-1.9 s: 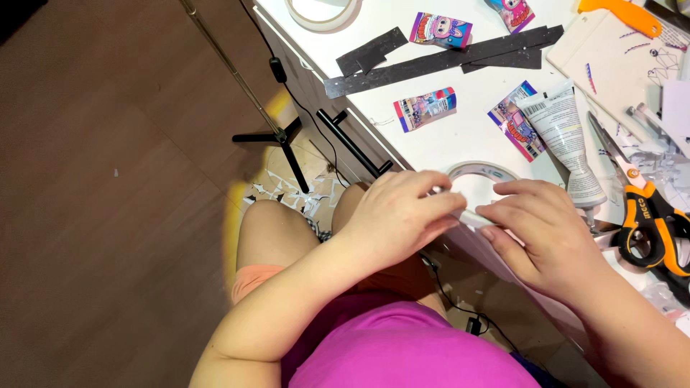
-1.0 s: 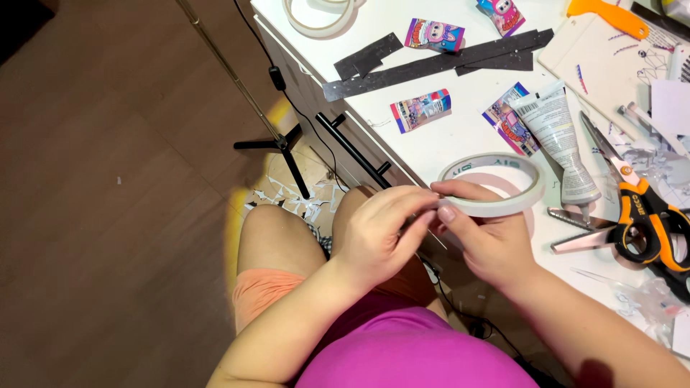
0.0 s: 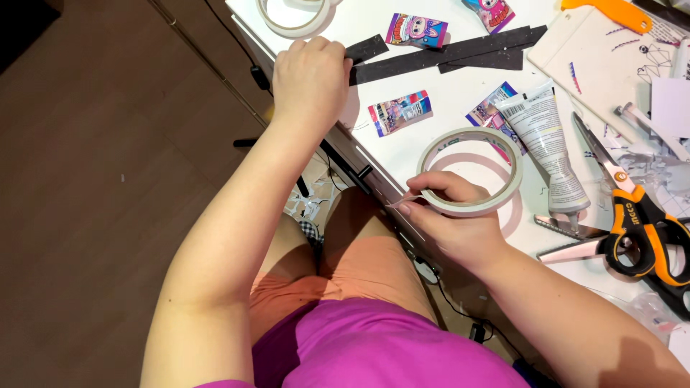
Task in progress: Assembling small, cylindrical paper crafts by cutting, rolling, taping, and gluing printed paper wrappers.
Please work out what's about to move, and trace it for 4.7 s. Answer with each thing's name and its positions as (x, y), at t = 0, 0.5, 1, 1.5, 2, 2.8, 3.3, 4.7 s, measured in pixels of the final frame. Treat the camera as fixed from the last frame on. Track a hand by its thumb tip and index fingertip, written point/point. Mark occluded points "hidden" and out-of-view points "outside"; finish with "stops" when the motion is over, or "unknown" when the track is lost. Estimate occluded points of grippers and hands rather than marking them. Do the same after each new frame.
white double-sided tape roll: (470, 171) (482, 173) (496, 166) (498, 164) (499, 165) (503, 171) (504, 174) (477, 178)
small black paper piece: (334, 64) (349, 60) (390, 153) (412, 186) (410, 181) (419, 190) (418, 189) (395, 227)
left hand: (346, 61)/(333, 67) (336, 62)/(349, 65) (385, 162)/(382, 139) (401, 189)/(403, 176) (394, 182)/(404, 183) (405, 194)/(417, 183) (417, 202)/(419, 185) (400, 226)/(408, 214)
right hand: (404, 207)/(410, 187) (414, 206)/(426, 180) (429, 190)/(450, 164) (431, 192)/(456, 162) (436, 187)/(457, 164) (431, 185)/(449, 167) (428, 187)/(445, 170) (435, 193)/(432, 201)

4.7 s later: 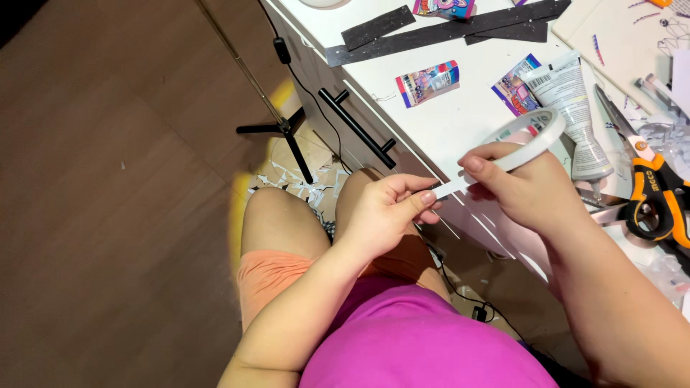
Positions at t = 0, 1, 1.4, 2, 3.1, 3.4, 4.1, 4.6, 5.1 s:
white double-sided tape roll: (515, 141) (498, 137) (498, 137) (498, 137) (498, 137) (498, 137) (498, 137) (498, 137) (614, 101)
small black paper piece: (427, 195) (431, 174) (416, 177) (409, 176) (413, 179) (394, 169) (388, 173) (385, 177) (386, 170)
orange and black scissors: (646, 162) (644, 162) (626, 198) (477, 251) (474, 248) (532, 261) (499, 166) (493, 161) (572, 147)
left hand: (431, 195)/(437, 184) (431, 176)/(435, 166) (418, 177)/(422, 164) (412, 173)/(418, 166) (415, 178)/(419, 170) (394, 169)/(396, 159) (385, 172)/(390, 162) (384, 176)/(388, 166) (382, 175)/(386, 159)
right hand: (469, 159)/(463, 169) (653, 217)/(660, 170) (599, 249)/(637, 195) (500, 297)/(482, 256) (492, 295)/(484, 251) (564, 324)/(535, 256) (533, 209)/(524, 158) (530, 176)/(518, 144) (588, 181)/(586, 139)

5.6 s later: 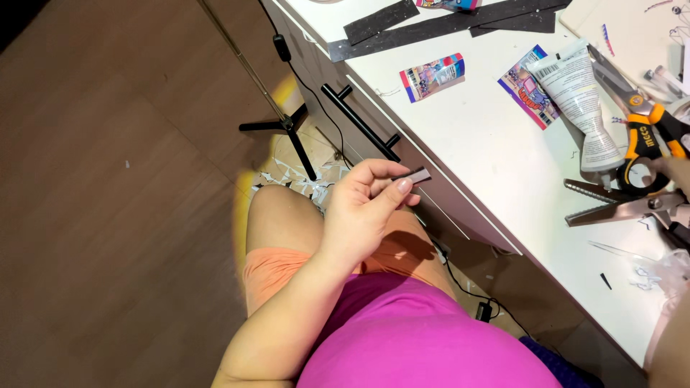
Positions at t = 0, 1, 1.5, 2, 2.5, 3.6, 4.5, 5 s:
small black paper piece: (412, 178) (454, 206) (442, 162) (448, 171) (443, 184) (453, 180) (440, 173) (447, 151)
orange and black scissors: (603, 134) (651, 114) stops
left hand: (408, 184)/(405, 172) (446, 200)/(450, 194) (427, 177)/(431, 172) (435, 189)/(440, 186) (432, 190)/(440, 190) (438, 191)/(443, 190) (421, 165)/(426, 165) (435, 104)/(426, 60)

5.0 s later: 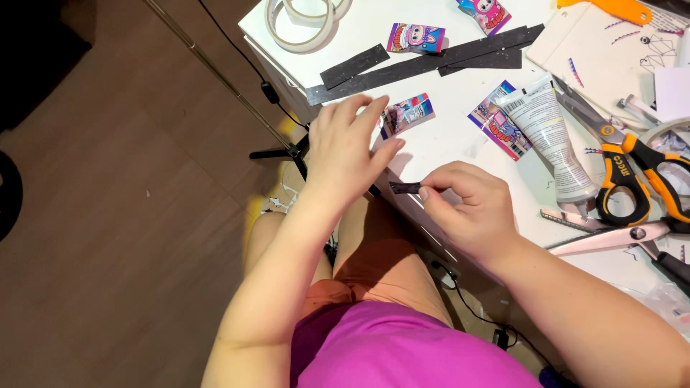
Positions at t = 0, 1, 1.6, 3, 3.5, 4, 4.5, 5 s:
small black paper piece: (406, 188) (454, 242) (437, 234) hidden hidden hidden hidden hidden
rolled colorful printed wrapper: (406, 115) (409, 214) (427, 220) (431, 221) (438, 212) (436, 207) (427, 215) (431, 257)
left hand: (396, 142)/(385, 103) (398, 216)/(398, 188) (426, 219)/(417, 196) (426, 215)/(420, 197) (406, 217)/(397, 182) (401, 214)/(396, 211) (397, 217)/(392, 214) (392, 241)/(399, 231)
right hand: (421, 184)/(421, 188) (480, 249)/(483, 243) (447, 242)/(444, 234) (449, 250)/(446, 228) (458, 227)/(457, 223) (448, 233)/(425, 210) (434, 246)/(407, 226) (441, 278)/(448, 273)

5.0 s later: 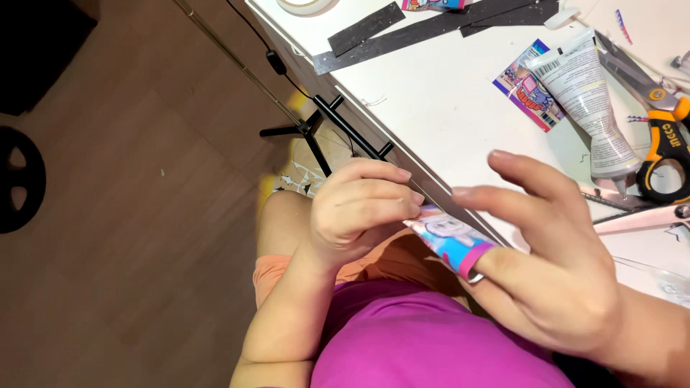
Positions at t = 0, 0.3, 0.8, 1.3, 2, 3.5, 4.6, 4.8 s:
small black paper piece: hidden hidden hidden hidden (432, 243) hidden (433, 208) (443, 257)
rolled colorful printed wrapper: (450, 239) (440, 256) (458, 233) (451, 213) (426, 234) (432, 220) (417, 211) (433, 242)
left hand: (407, 222)/(416, 211) (396, 229)/(408, 224) (416, 240)/(422, 223) (416, 224)/(417, 209) (405, 220)/(413, 217) (403, 234)/(395, 223) (395, 223)/(404, 218) (407, 237)/(424, 226)
right hand: (461, 263)/(469, 257) (490, 299)/(527, 284) (450, 255)/(443, 228) (449, 236)/(434, 219) (423, 268)/(436, 199) (428, 245)/(415, 221) (430, 258)/(449, 168) (414, 263)/(421, 223)

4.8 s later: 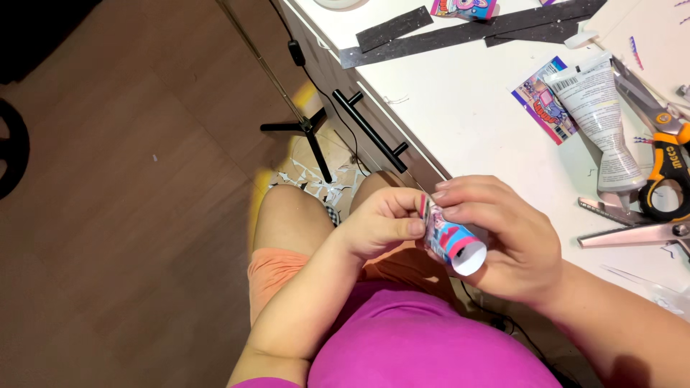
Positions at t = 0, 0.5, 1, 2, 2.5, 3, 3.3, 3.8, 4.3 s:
small black paper piece: (459, 252) (461, 252) hidden hidden hidden hidden hidden (408, 199) (404, 215)
orange and black scissors: (670, 131) (670, 131) (670, 131) (670, 131) (670, 131) (670, 131) (667, 116) (656, 127) (652, 138)
rolled colorful printed wrapper: (450, 237) (455, 238) (458, 247) (384, 213) (383, 205) (399, 207) (401, 203) (404, 203) (404, 214)
white and gray glue tube: (596, 122) (596, 122) (596, 122) (596, 122) (646, 108) outside outside (683, 58) hidden
left hand: (422, 232)/(437, 223) (427, 232)/(437, 233) (423, 219)/(438, 218) (389, 217)/(397, 189) (386, 206)/(395, 190) (404, 221)/(407, 192) (407, 219)/(407, 190) (413, 223)/(405, 184) (414, 234)/(401, 181)
right hand: (433, 255)/(444, 216) (433, 258)/(454, 218) (440, 267)/(458, 226) (554, 159)/(591, 114) (663, 131)/(682, 105) outside (670, 121)/outside (645, 120)/(664, 135) outside

